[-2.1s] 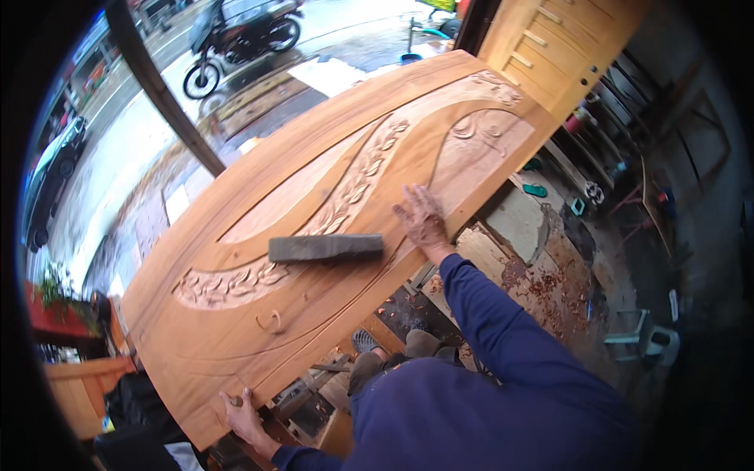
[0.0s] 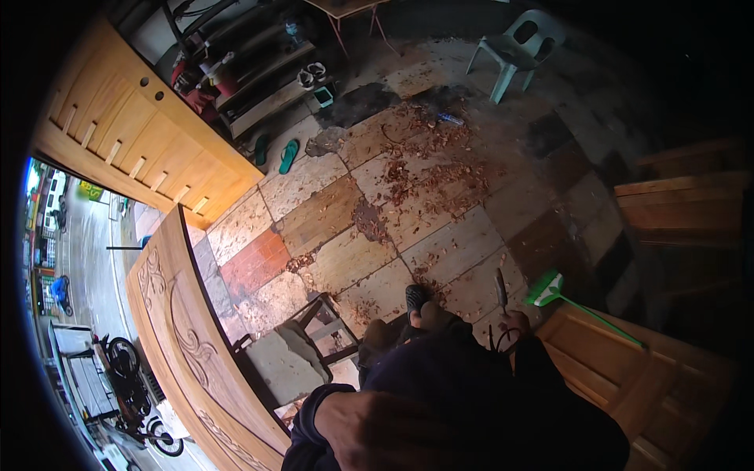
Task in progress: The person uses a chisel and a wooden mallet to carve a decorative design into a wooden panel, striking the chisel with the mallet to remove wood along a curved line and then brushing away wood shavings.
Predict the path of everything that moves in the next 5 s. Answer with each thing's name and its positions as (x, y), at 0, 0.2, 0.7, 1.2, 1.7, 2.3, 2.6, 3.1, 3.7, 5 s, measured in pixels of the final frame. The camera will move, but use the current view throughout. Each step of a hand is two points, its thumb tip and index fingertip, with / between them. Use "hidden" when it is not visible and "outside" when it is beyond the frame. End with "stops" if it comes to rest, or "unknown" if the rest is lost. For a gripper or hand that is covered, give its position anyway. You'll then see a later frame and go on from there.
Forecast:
narrow chisel with brown wooden handle: (502, 292) (495, 242) (380, 140) (323, 86) (328, 27) outside stops
left hand: (402, 393)/(395, 339) (418, 261)/(411, 215) (388, 132)/(393, 124) (332, 79)/(324, 81) (330, 25)/(325, 25) outside outside outside outside outside
right hand: (502, 315)/(502, 321) (497, 267)/(498, 272) (396, 139)/(397, 137) (444, 87)/(454, 83) (443, 65)/(452, 65) (434, 72)/(444, 75) (429, 68)/(439, 73) (426, 69)/(436, 75) (418, 71)/(430, 78) (418, 62)/(430, 69)

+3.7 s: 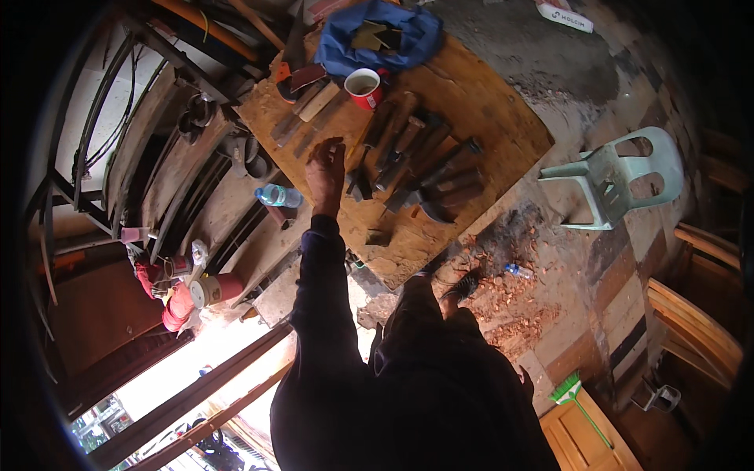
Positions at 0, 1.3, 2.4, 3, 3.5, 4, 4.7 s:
wide flat chisel with dark mushroomed handle: (291, 121) (293, 116) (400, 348) (475, 405) (477, 409) (498, 425) (522, 442)
left hand: (343, 146)/(340, 141) (308, 112)/(296, 108) (410, 349)/(412, 356) (483, 404)/(483, 406) (486, 409)/(483, 408) (518, 409)/(520, 403) (518, 442)/(524, 437)
right hand: (512, 373)/(522, 363) (516, 370)/(525, 362) (540, 242)/(536, 229) (480, 276)/(474, 268) (458, 328)/(452, 318) (414, 391)/(404, 385) outside

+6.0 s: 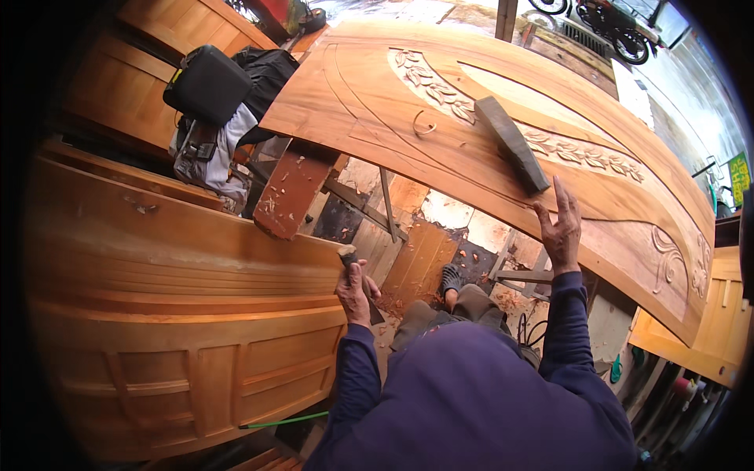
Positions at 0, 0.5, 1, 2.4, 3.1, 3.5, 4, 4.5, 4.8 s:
dark wooden block mallet: (511, 145) (503, 133) (499, 174) (391, 54) (426, 30) (422, 32) (388, 64) (408, 39) (386, 63)
wide flat chisel with dark mushroomed handle: (359, 283) (308, 193) (339, 90) (369, 84) (373, 87) (372, 88) (366, 94) (370, 92) (365, 96)
left hand: (353, 264)/(365, 270) (288, 172)/(310, 169) (338, 61)/(356, 75) (387, 62)/(388, 71) (388, 65)/(390, 74) (388, 64)/(390, 74) (385, 70)/(386, 79) stops
right hand: (537, 205)/(556, 178) (513, 173)/(529, 142) (465, 211)/(479, 198) (426, 64)/(421, 48) (428, 58)/(429, 37) (427, 58)/(426, 37) (425, 74)/(410, 50) (431, 61)/(425, 37) (427, 76)/(400, 51)

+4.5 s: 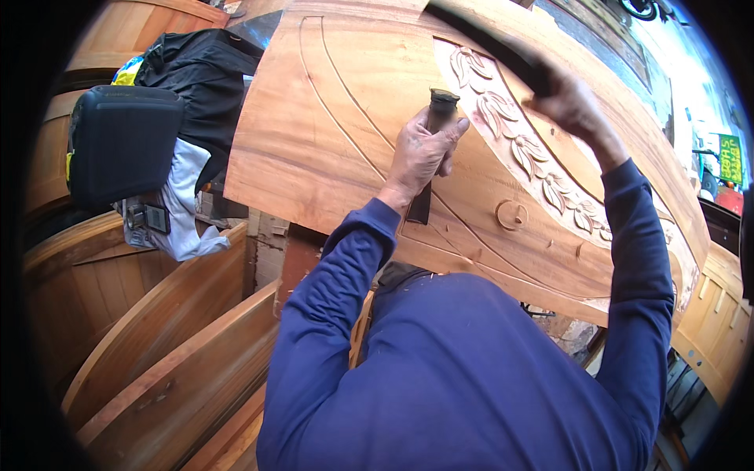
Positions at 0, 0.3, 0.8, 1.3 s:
dark wooden block mallet: (491, 46) (455, 94) (514, 46) (570, 51)
left hand: (464, 121)/(453, 128) (462, 128)/(452, 133) (463, 132)/(453, 135) (479, 141)/(468, 142)
right hand: (524, 97)/(516, 45) (517, 127)/(480, 72) (528, 107)/(526, 55) (539, 83)/(545, 47)

